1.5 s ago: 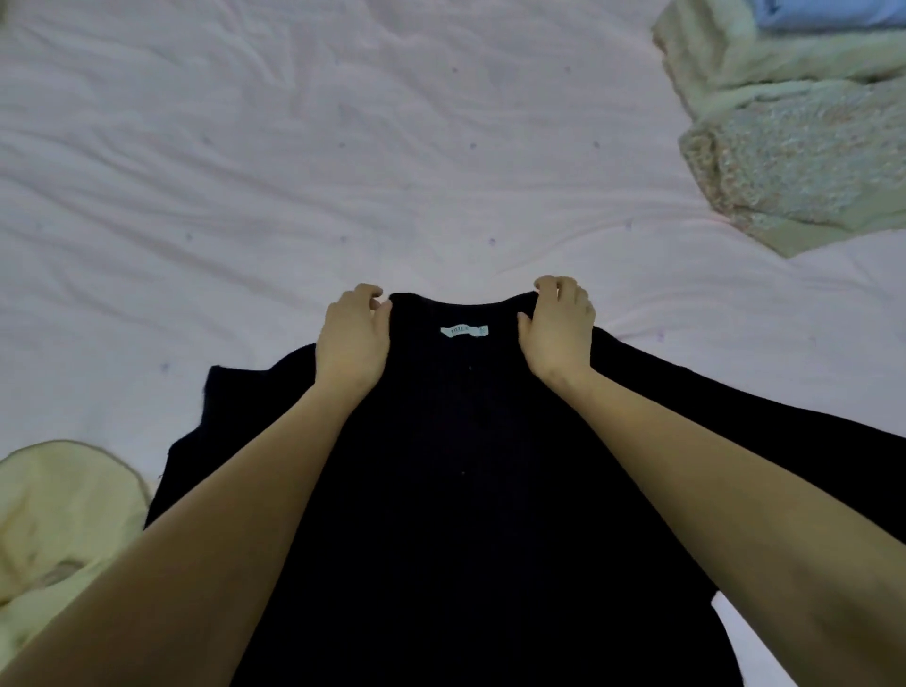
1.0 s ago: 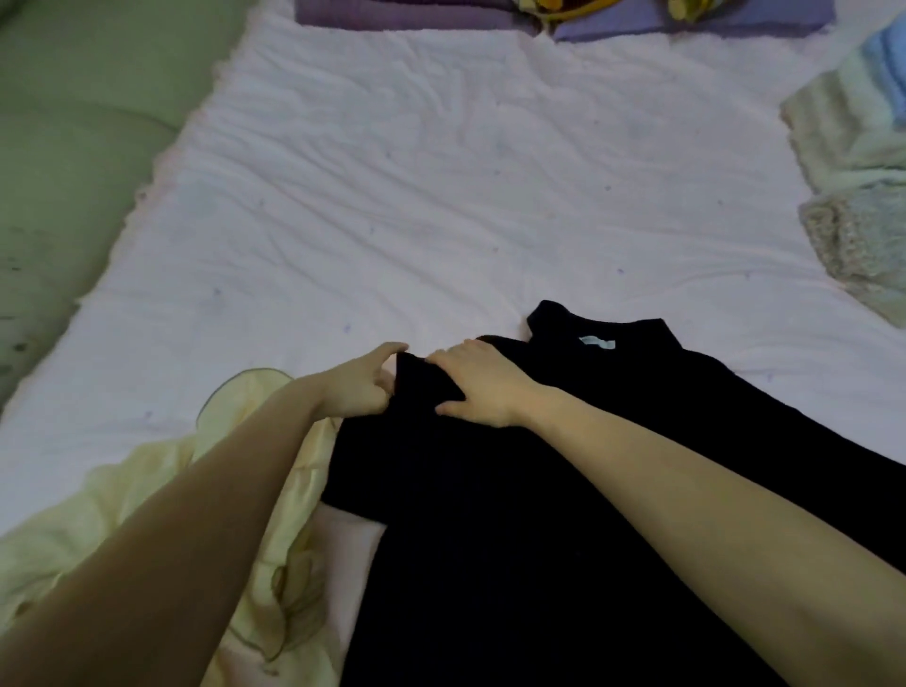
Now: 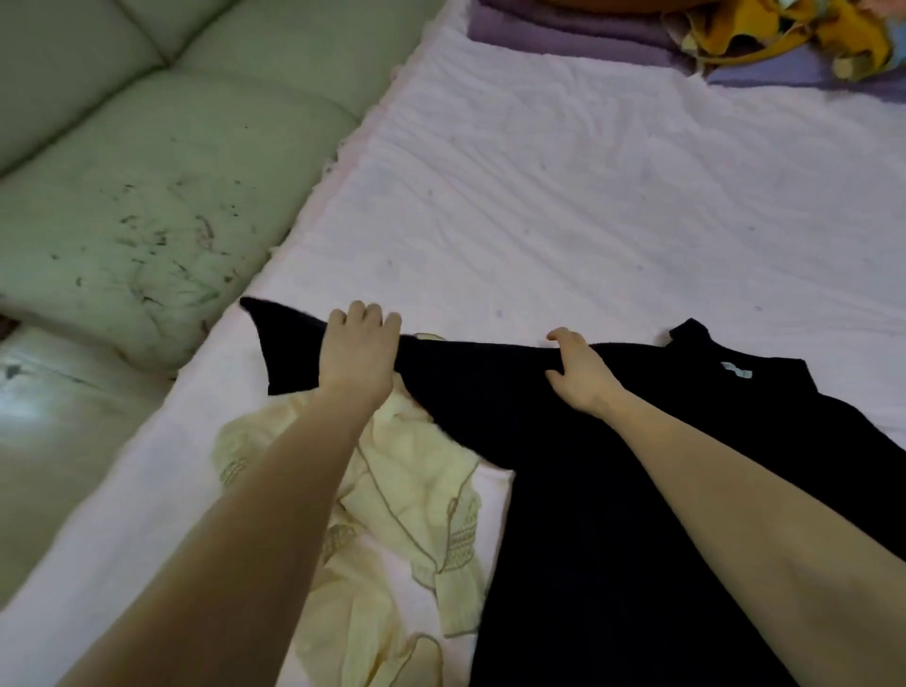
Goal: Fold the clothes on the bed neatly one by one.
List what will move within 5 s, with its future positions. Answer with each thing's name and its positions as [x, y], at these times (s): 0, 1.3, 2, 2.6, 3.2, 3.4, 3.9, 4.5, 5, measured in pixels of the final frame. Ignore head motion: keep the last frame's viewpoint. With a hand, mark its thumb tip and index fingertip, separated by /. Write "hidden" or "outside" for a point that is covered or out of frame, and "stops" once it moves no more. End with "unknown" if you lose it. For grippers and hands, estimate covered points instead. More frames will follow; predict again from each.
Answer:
black button-up shirt: [694, 581] [677, 567] [701, 597] [703, 612] outside outside outside outside outside
left hand: [374, 355]/[387, 323] [553, 449]/[546, 400] [644, 628]/[668, 569] outside/[661, 647] outside outside outside outside outside
right hand: [551, 370]/[549, 341] [595, 431]/[593, 398] [690, 664]/[711, 638] outside/[684, 670] outside outside outside outside outside

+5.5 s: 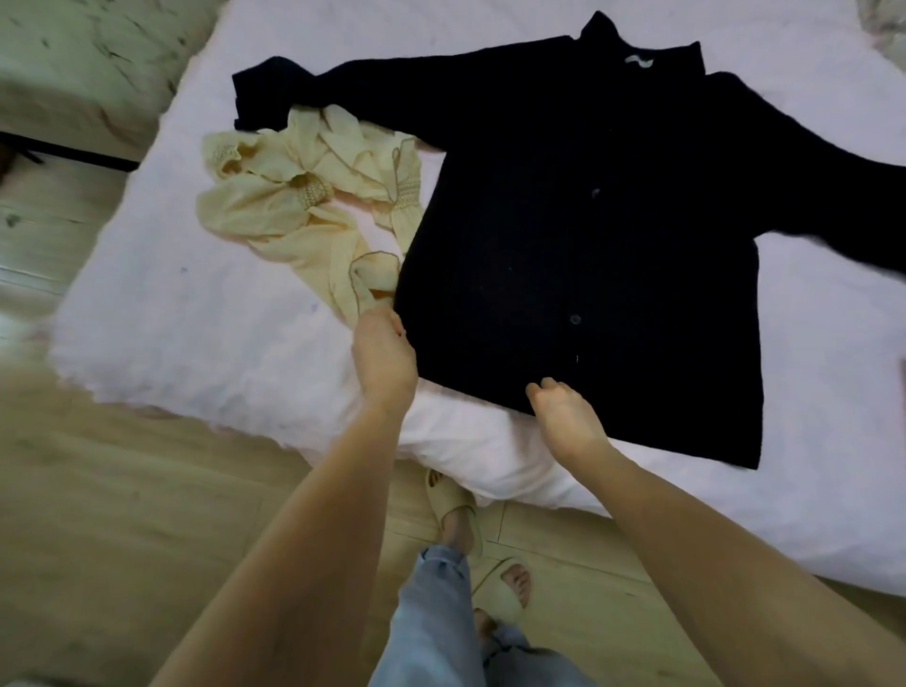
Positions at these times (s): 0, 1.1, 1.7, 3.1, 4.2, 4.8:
black button-up shirt: [587, 234] [616, 238] [604, 218] [770, 146] [852, 131] [651, 176]
left hand: [386, 333]/[398, 333] [648, 397]/[628, 350] [680, 272]/[656, 271] outside outside [652, 14]/[660, 11]
right hand: [558, 409]/[534, 398] [789, 470]/[777, 429] [752, 331]/[762, 368] outside outside [698, 115]/[690, 80]

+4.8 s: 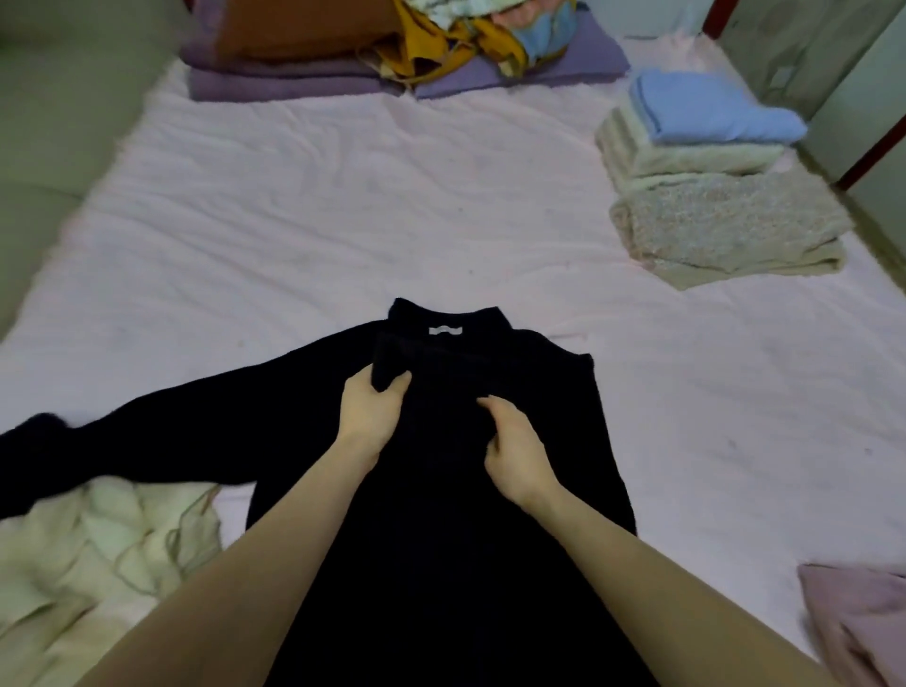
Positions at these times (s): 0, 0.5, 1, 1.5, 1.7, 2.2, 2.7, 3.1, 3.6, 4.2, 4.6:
black button-up shirt: [450, 545] [422, 525] [457, 512] [461, 514] [461, 515] [459, 507] [436, 517] [436, 517] [363, 501] [351, 506] [340, 523]
left hand: [406, 370]/[411, 372] [407, 408]/[406, 376] [531, 386]/[518, 358] [566, 383]/[558, 368] [569, 381]/[579, 355] [578, 398]/[579, 368] [428, 409]/[416, 376] [340, 410]/[334, 401] [58, 459]/outside [34, 466]/[27, 479] outside
right hand: [491, 434]/[474, 395] [489, 422]/[478, 393] [555, 382]/[560, 365] [594, 456]/[587, 438] [590, 477]/[592, 456] [593, 475]/[592, 433] [468, 421]/[482, 385] [415, 434]/[421, 394] [143, 465]/[146, 425] [156, 472]/[133, 449] [112, 455]/[122, 434]

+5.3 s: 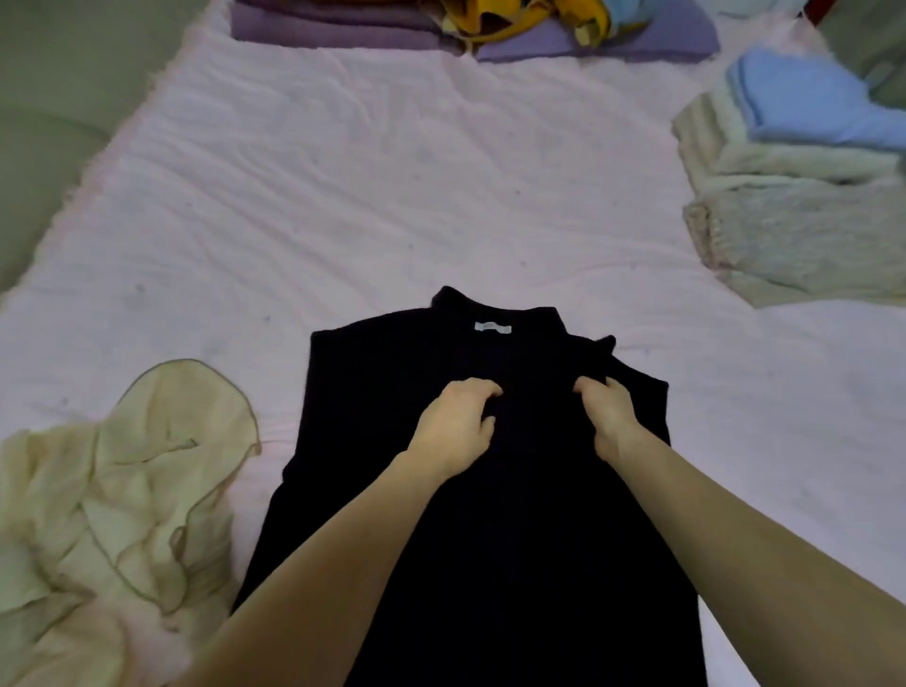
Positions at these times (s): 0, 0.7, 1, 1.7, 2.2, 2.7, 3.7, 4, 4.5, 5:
black button-up shirt: [488, 538] [486, 521] [485, 520] [482, 544] [471, 559] [471, 559] [468, 589] outside outside [469, 572]
left hand: [497, 412]/[503, 382] [451, 374]/[452, 339] [454, 349]/[442, 327] [383, 461]/[375, 409] [325, 603]/[340, 534] outside outside outside outside [455, 463]/[451, 425]
right hand: [572, 383]/[568, 379] [600, 379]/[590, 377] [595, 366]/[611, 339] [423, 444]/[425, 398] [468, 603]/[487, 557] outside outside outside outside [592, 497]/[575, 485]

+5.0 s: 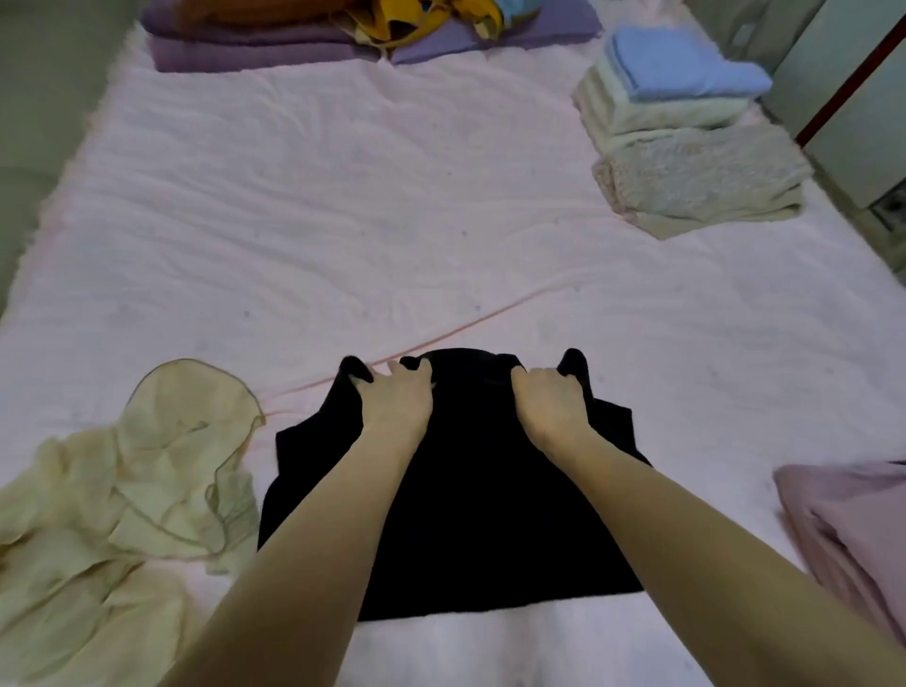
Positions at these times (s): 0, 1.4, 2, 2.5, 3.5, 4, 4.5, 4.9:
black button-up shirt: [460, 489] [472, 499] [471, 482] [478, 498] [496, 349] [505, 420] [518, 425] [516, 427]
left hand: [427, 383]/[420, 359] [413, 366]/[399, 346] [325, 376]/[311, 367] [446, 415]/[421, 404] [449, 387]/[469, 371] [390, 401]/[368, 387] [371, 379]/[355, 399] [387, 398]/[377, 371]
right hand: [536, 388]/[524, 384] [484, 367]/[484, 346] [405, 352]/[411, 355] [489, 412]/[485, 382] [581, 385]/[533, 357] [483, 414]/[473, 392] [447, 319]/[472, 305] [442, 402]/[466, 381]

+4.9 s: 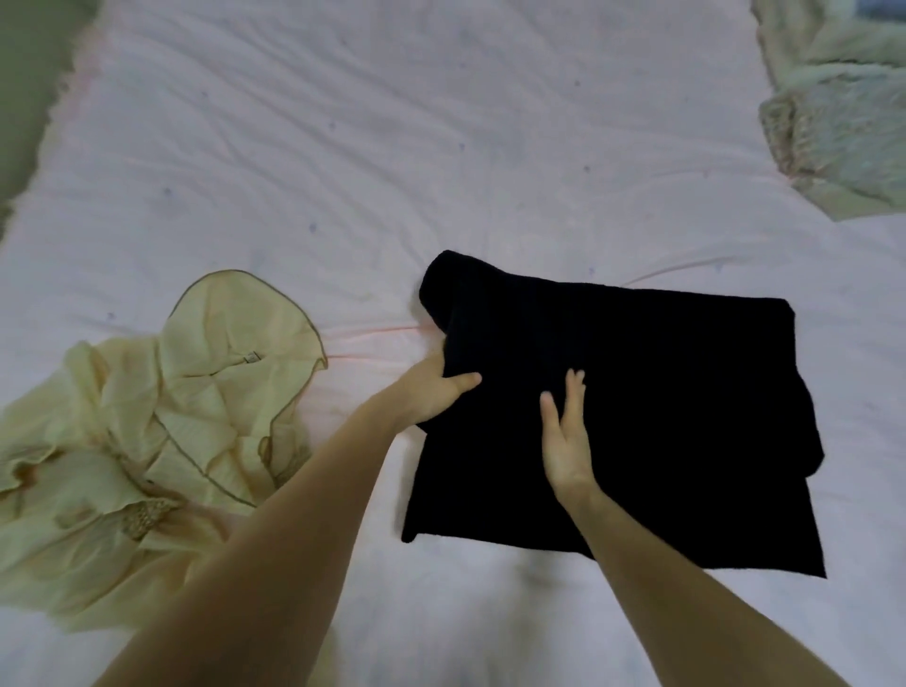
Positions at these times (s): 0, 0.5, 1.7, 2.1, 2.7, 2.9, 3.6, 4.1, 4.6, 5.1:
black button-up shirt: [609, 422] [672, 438] [658, 439] [671, 438] [708, 442] [873, 434] outside outside outside outside
left hand: [481, 370]/[467, 330] [716, 409]/[700, 316] [736, 339]/[698, 286] [743, 333]/[682, 310] [764, 340]/[706, 319] outside/[886, 339] outside outside outside [481, 432]/[455, 411]
right hand: [545, 386]/[572, 363] [757, 312]/[703, 324] [773, 341]/[775, 355] [785, 393]/[779, 387] [846, 434]/[841, 404] outside outside outside outside [612, 399]/[601, 396]

